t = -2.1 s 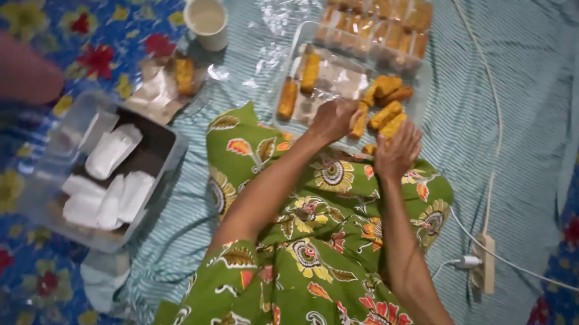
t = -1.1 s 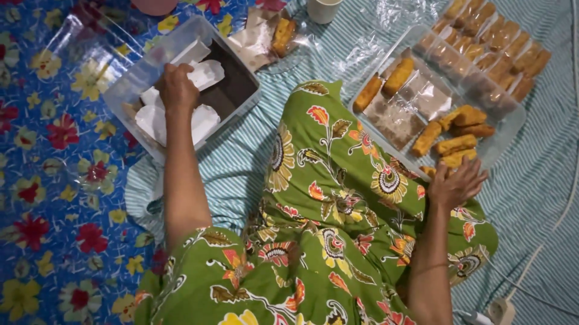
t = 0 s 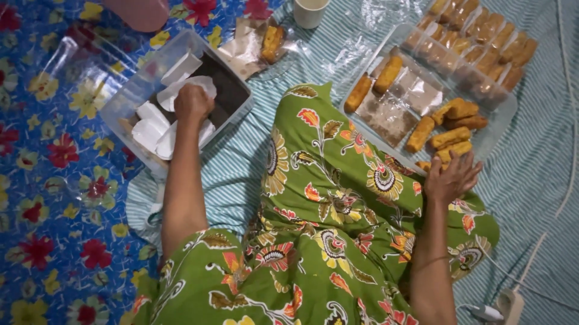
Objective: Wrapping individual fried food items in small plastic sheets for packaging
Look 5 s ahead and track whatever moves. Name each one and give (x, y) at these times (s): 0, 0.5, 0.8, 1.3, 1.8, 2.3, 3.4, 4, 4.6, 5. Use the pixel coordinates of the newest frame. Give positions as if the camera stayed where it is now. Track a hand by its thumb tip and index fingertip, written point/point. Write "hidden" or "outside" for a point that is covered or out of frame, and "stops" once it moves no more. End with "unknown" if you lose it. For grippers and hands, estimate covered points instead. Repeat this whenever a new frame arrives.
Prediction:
white paper liner: (185, 90) (211, 53) (430, 55) (444, 92) (445, 140) (474, 168) (481, 158) (484, 156) (466, 156) (474, 149)
golden fried roll: (420, 134) (420, 134) (420, 134) (420, 134) (420, 134) (420, 134) (423, 130) (419, 132) (447, 145) (452, 155)
left hand: (209, 96)/(203, 98) (193, 56)/(196, 63) (379, 59)/(374, 51) (419, 106)/(427, 97) (426, 163)/(424, 165) (420, 138)/(422, 134) (422, 153)/(423, 120) (417, 149)/(421, 121) (447, 162)/(467, 127) (437, 170)/(461, 142)
right hand: (440, 157)/(451, 153) (441, 160)/(453, 155) (442, 161)/(454, 155) (444, 161)/(457, 153) (459, 148)/(435, 139) (486, 170)/(477, 159) (503, 181)/(486, 156) (507, 181)/(489, 153) (493, 178)/(462, 145) (496, 173)/(476, 152)

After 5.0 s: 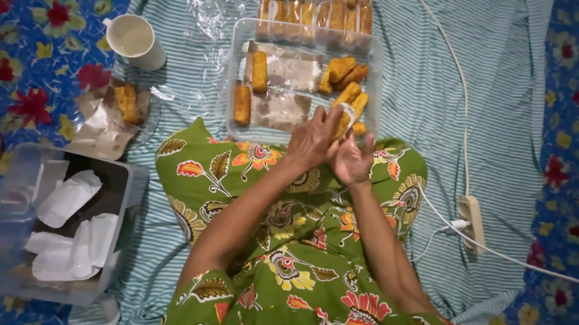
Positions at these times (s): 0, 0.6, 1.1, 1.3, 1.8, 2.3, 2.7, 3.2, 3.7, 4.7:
white paper liner: (346, 117) (345, 120) (347, 119) (348, 118) (348, 115) (350, 119) (357, 128) (356, 128) (358, 126) (354, 120)
golden fried roll: (340, 125) (342, 127) (343, 129) (340, 129) (330, 130) (330, 135) (341, 135) (344, 130) (345, 130) (335, 131)
left hand: (338, 142)/(342, 108) (337, 143)/(337, 110) (332, 136)/(325, 114) (332, 137)/(327, 121) (337, 143)/(328, 122) (340, 139)/(334, 121) (333, 141)/(330, 122) (331, 140)/(326, 133) (334, 138)/(331, 132) (341, 148)/(335, 114)
right hand: (376, 127)/(350, 119) (367, 136)/(340, 120) (381, 133)/(349, 113) (381, 131)/(349, 112) (371, 131)/(338, 115) (364, 123)/(343, 109) (377, 120)/(353, 105) (381, 118)/(353, 103) (379, 116)/(351, 101) (374, 119)/(347, 107)

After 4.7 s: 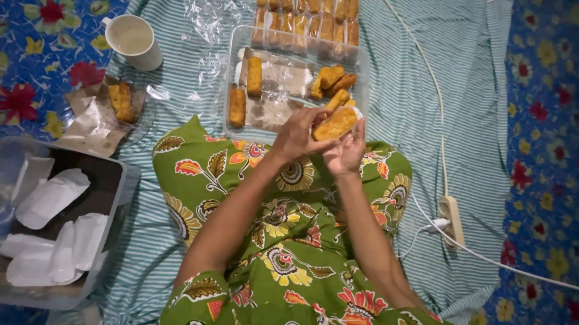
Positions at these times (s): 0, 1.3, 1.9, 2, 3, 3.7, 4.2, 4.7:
white paper liner: (347, 119) (337, 124) (303, 101) (298, 98) (293, 113) (300, 111) stops
golden fried roll: (335, 124) (326, 132) (297, 100) (292, 97) (289, 110) (296, 110) stops
left hand: (336, 145)/(330, 113) (333, 148)/(325, 125) (305, 117)/(295, 103) (299, 111)/(289, 99) (291, 120)/(281, 109) (299, 110)/(290, 115) (303, 115)/(295, 118) (305, 113)/(298, 116)
right hand: (365, 120)/(340, 108) (360, 126)/(325, 116) (386, 127)/(354, 111) (389, 128)/(360, 113) (392, 134)/(367, 120) (392, 136)/(369, 123) (388, 136)/(367, 123) (386, 137)/(362, 123)

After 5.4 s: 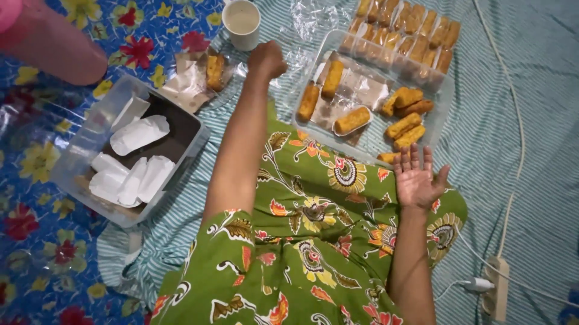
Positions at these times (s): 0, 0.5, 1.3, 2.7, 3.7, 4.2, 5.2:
small clear plastic sheet: hidden hidden (278, 66) (408, 174) (389, 153) (386, 155) (376, 171)
left hand: (278, 65)/(276, 63) (289, 90)/(278, 72) (275, 62)/(272, 53) (405, 204)/(419, 204) (380, 141)/(379, 138) (375, 131)/(368, 136) (383, 146)/(376, 144)
right hand: (447, 165)/(427, 149) (448, 166)/(427, 149) (449, 168)/(428, 151) (425, 164)/(412, 143) (440, 167)/(427, 146) (424, 159)/(424, 154) (393, 162)/(407, 146)

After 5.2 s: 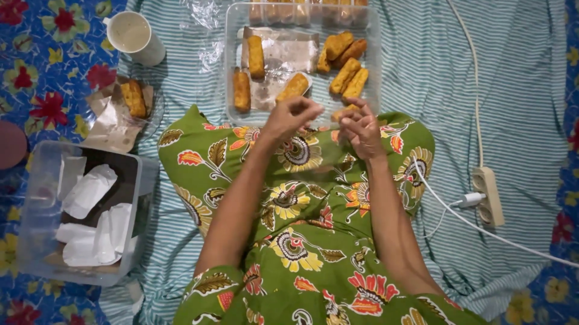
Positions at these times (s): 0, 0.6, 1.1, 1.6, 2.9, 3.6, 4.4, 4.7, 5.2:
small clear plastic sheet: (327, 135) (326, 133) (329, 136) (328, 134) (330, 137) (332, 142) stops
left hand: (320, 109)/(316, 110) (319, 108)/(316, 106) (318, 110)/(316, 109) (315, 108)/(314, 110) (321, 109)/(319, 109) (329, 121)/(324, 111) (325, 123)/(323, 121) (327, 134)/(325, 126) (325, 130)/(325, 125)
right hand: (342, 119)/(350, 98) (345, 115)/(343, 112) (347, 113)/(346, 113) (352, 110)/(348, 108) (350, 111)/(350, 108) (350, 111)/(356, 109) (363, 109)/(364, 109) (367, 109)/(369, 109) (369, 108)/(369, 107)

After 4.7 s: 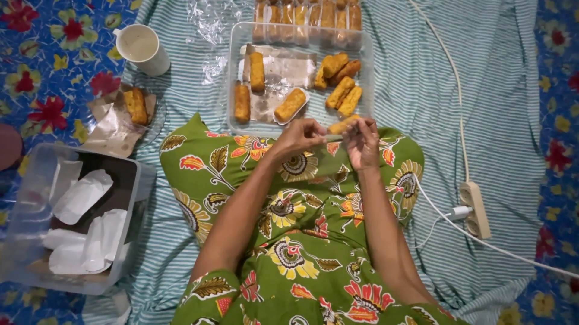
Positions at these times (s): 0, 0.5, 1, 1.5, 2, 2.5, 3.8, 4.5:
small clear plastic sheet: (331, 154) (333, 151) (316, 89) (328, 109) (329, 105) (332, 105) (340, 120) (348, 115)
left hand: (325, 143)/(323, 135) (324, 139)/(323, 133) (308, 104)/(309, 100) (332, 127)/(331, 118) (311, 109)/(305, 91) (313, 114)/(306, 96) (319, 114)/(318, 111) (320, 110)/(312, 105)
right hand: (363, 121)/(364, 121) (364, 120)/(365, 119) (336, 124)/(349, 101) (350, 104)/(347, 85) (369, 103)/(362, 83) (375, 106)/(362, 86) (335, 117)/(338, 101) (329, 118)/(333, 114)

